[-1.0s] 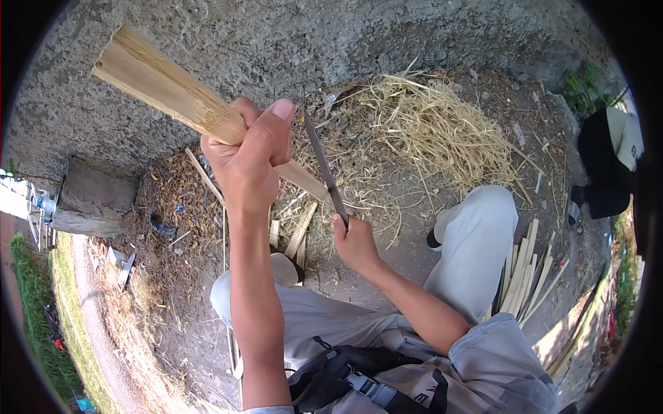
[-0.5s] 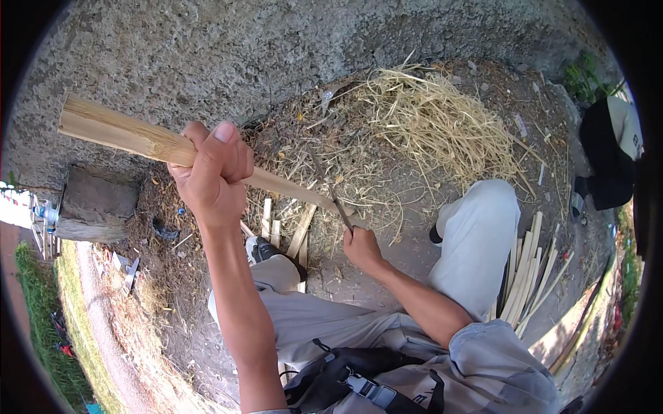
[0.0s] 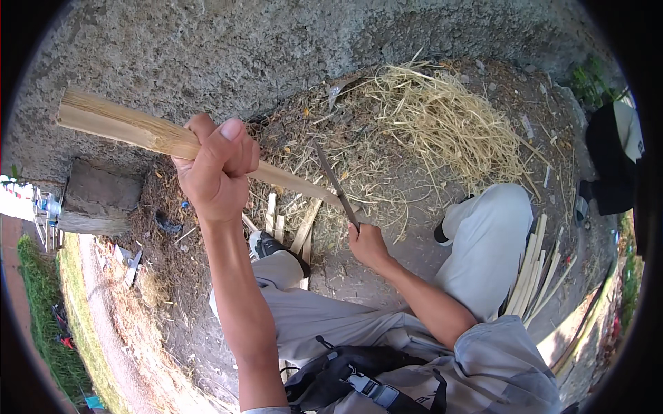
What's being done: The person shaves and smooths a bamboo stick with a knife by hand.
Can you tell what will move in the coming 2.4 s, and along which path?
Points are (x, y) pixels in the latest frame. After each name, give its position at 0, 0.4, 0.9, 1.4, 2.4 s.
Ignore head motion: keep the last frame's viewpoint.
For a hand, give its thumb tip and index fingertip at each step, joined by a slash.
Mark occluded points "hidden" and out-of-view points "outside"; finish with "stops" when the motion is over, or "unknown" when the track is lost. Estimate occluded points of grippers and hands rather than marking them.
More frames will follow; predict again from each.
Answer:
long flat bamboo stick: (195, 148) (199, 158) (206, 149) (219, 156) (198, 158)
long-bladed knife: (338, 189) (346, 196) (347, 193) (352, 201) (334, 191)
left hand: (231, 118)/(207, 158) (249, 146)/(218, 175) (261, 140)/(224, 169) (273, 145)/(235, 172) (231, 134)/(204, 168)

